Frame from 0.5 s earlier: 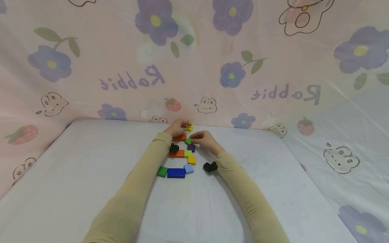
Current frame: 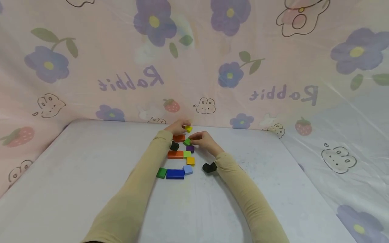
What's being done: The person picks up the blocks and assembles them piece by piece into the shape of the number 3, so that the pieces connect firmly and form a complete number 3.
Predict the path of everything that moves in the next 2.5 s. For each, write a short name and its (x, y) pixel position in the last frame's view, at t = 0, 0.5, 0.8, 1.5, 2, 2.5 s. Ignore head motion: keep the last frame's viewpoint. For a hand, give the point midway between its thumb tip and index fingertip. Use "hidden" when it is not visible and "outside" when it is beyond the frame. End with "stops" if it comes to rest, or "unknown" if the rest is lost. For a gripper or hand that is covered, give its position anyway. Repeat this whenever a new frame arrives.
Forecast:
small yellow square block: (189, 129) (188, 130) (188, 130) (182, 123) (164, 122) hidden
left hand: (190, 128) (188, 129) (188, 129) (182, 121) (163, 121) unknown

